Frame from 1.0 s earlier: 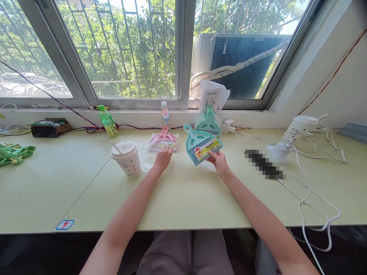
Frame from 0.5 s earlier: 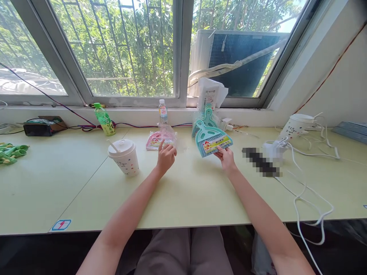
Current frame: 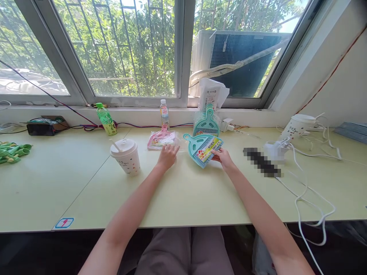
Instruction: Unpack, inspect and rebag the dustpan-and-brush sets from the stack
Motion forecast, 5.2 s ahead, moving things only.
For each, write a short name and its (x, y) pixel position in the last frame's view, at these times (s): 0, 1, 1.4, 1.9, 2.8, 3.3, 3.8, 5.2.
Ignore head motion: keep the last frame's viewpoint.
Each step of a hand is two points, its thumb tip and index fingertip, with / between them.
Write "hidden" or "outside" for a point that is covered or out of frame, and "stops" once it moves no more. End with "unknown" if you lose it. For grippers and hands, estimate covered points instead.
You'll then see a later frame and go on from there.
teal dustpan-and-brush set: (204, 148) (193, 158) (196, 155) (196, 147) (196, 146) (194, 146) (195, 149) (194, 145)
clear plastic bag: (169, 142) (161, 146) (163, 146) (180, 135) (187, 136) (189, 137) (190, 138) (192, 136)
left hand: (180, 156)/(180, 151) (166, 150)/(166, 145) (164, 152)/(168, 140) (180, 147)/(171, 136) (188, 152)/(188, 146) (185, 150)/(184, 144) (187, 152)/(184, 146) (180, 146)/(185, 145)
right hand: (211, 151)/(212, 149) (203, 157)/(203, 155) (204, 155)/(204, 154) (203, 152)/(203, 151) (203, 151)/(204, 150) (201, 153)/(204, 150) (199, 156)/(206, 152) (199, 153)/(200, 149)

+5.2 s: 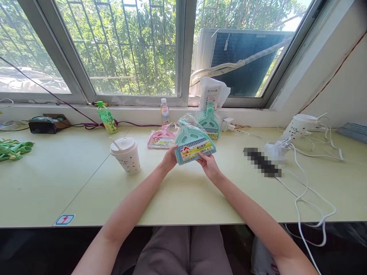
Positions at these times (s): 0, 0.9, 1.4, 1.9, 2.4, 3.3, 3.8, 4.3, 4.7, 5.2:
teal dustpan-and-brush set: (194, 144) (196, 142) (195, 143) (184, 156) (184, 158) (196, 145) (197, 144) (198, 143) (191, 146) (188, 150)
clear plastic bag: (192, 135) (196, 138) (194, 138) (183, 152) (183, 155) (196, 144) (197, 143) (198, 144) (191, 149) (188, 151)
left hand: (180, 145)/(185, 144) (184, 145)/(174, 138) (189, 155)/(195, 149) (189, 156)/(194, 148) (190, 156)/(194, 151) (190, 152)/(185, 144) (183, 145)/(183, 142) (189, 149)/(192, 148) (186, 152)/(185, 148) (182, 152)/(184, 151)
right hand: (199, 152)/(199, 148) (201, 150)/(202, 147) (199, 153)/(200, 150) (191, 161)/(190, 155) (191, 162)/(190, 157) (199, 153)/(200, 150) (201, 152)/(202, 148) (203, 151)/(204, 146) (202, 152)/(201, 154) (204, 152)/(203, 150)

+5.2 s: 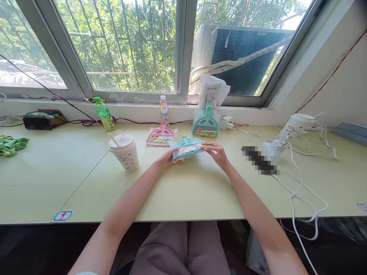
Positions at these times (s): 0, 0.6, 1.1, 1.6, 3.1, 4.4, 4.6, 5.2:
teal dustpan-and-brush set: (188, 148) (192, 148) (201, 140) (175, 146) (159, 136) (163, 137) stops
clear plastic bag: (188, 149) (192, 149) (200, 141) (174, 146) (159, 135) (163, 137) stops
teal dustpan: (206, 124) (206, 124) (206, 124) (206, 124) (206, 127) (195, 147) (198, 151) (214, 137)
small teal brush: hidden hidden hidden hidden (206, 128) (195, 147) (198, 151) (214, 137)
yellow label card: (205, 133) (205, 133) (205, 133) (205, 133) (206, 136) (203, 148) (207, 150) (222, 140)
clear plastic bag: (206, 122) (206, 122) (206, 122) (206, 122) (206, 125) (189, 143) (180, 140) (162, 145)
left hand: (181, 149)/(183, 149) (187, 154)/(189, 147) (155, 147)/(160, 140) (153, 142)/(150, 141) (169, 145)/(170, 147) (172, 136)/(177, 139) (169, 134)/(175, 134) (152, 138)/(139, 132)
right hand: (203, 150)/(202, 148) (204, 151)/(204, 143) (211, 148)/(213, 144) (187, 149)/(189, 143) (218, 135)/(221, 137) (204, 146)/(206, 143) (207, 148)/(206, 142) (222, 141)/(225, 139)

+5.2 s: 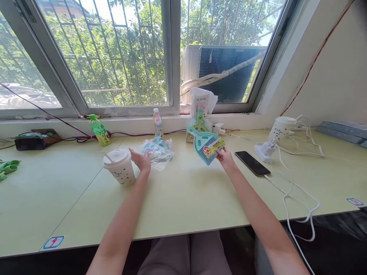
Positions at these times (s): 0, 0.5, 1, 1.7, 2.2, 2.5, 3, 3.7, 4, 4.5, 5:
teal dustpan: (206, 145) (187, 154) (189, 163) (183, 162) (189, 169) (193, 171) (203, 176) (196, 164) (195, 163) (199, 166) (201, 170)
small teal brush: (207, 145) (187, 155) (191, 163) (208, 165) (219, 167) (220, 167) (226, 155) (196, 160) (195, 160) (199, 163) (200, 170)
yellow label card: (213, 147) (197, 155) (219, 157) (250, 160) stops
clear plastic bag: (157, 157) (139, 157) stops
left hand: (147, 150)/(134, 146) (179, 154)/(179, 152) (182, 157)/(184, 159) (171, 157)/(175, 156) (174, 157)/(174, 162) (173, 163)/(180, 158) (184, 170)/(188, 165) (185, 172)/(190, 163) (186, 171)/(190, 166) (182, 170)/(190, 167) (182, 158)/(181, 152)
right hand: (214, 148)/(217, 146) (199, 155)/(199, 156) (221, 145)/(215, 152) unknown

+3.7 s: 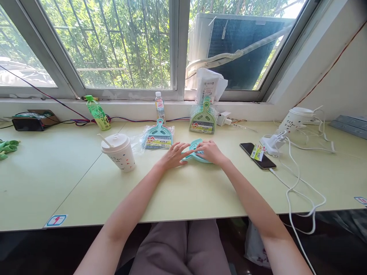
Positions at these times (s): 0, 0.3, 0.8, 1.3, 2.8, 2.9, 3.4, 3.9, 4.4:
teal dustpan: (198, 153) (198, 152) (202, 156) (203, 160) (185, 142) (184, 140) (196, 142) (199, 141) (193, 147)
small teal brush: (199, 149) (198, 149) (201, 152) (202, 159) (186, 142) (185, 140) (197, 141) (199, 141) (193, 147)
yellow label card: (257, 152) (257, 152) (257, 152) (257, 152) (188, 145) (188, 144) (200, 145) (202, 144) (198, 148)
clear plastic bag: (139, 142) (139, 142) (139, 142) (139, 142) (139, 142) (139, 142) (140, 144) (155, 132) (160, 136)
left hand: (186, 161)/(192, 152) (187, 160)/(192, 155) (183, 158)/(192, 156) (184, 146)/(183, 140) (182, 148)/(179, 140) (183, 147)/(179, 139) (157, 137)/(152, 127) (158, 141)/(166, 140) (166, 146)/(167, 147)
right hand: (197, 153)/(195, 153) (196, 152)/(193, 152) (196, 153)/(195, 154) (197, 154)/(196, 148) (197, 146)/(200, 137) (198, 144)/(201, 138) (202, 146)/(204, 143) (204, 145)/(206, 143) (202, 148)/(202, 145)

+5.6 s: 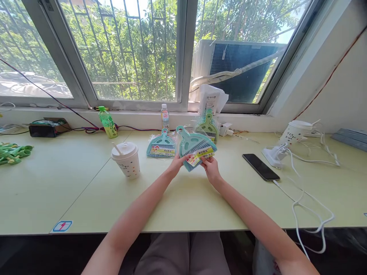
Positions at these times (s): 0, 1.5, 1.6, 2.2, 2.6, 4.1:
teal dustpan: (197, 148) (203, 148) (204, 148) (201, 144) (202, 146) (190, 155)
small teal brush: (197, 147) (203, 148) (204, 148) (201, 144) (202, 145) (190, 153)
yellow label card: (200, 155) (205, 157) (206, 157) (205, 152) (204, 152) (190, 159)
clear plastic bag: (192, 138) (203, 140) (203, 139) (201, 139) (202, 143) (190, 156)
left hand: (190, 153)/(188, 148) (198, 162)/(189, 147) (198, 163)/(190, 147) (199, 159)/(188, 144) (196, 157)/(193, 152) (181, 159)/(184, 156)
right hand: (201, 156)/(203, 155) (213, 149)/(210, 151) (214, 148)/(211, 151) (207, 153)/(208, 150) (207, 153)/(209, 151) (206, 163)/(202, 158)

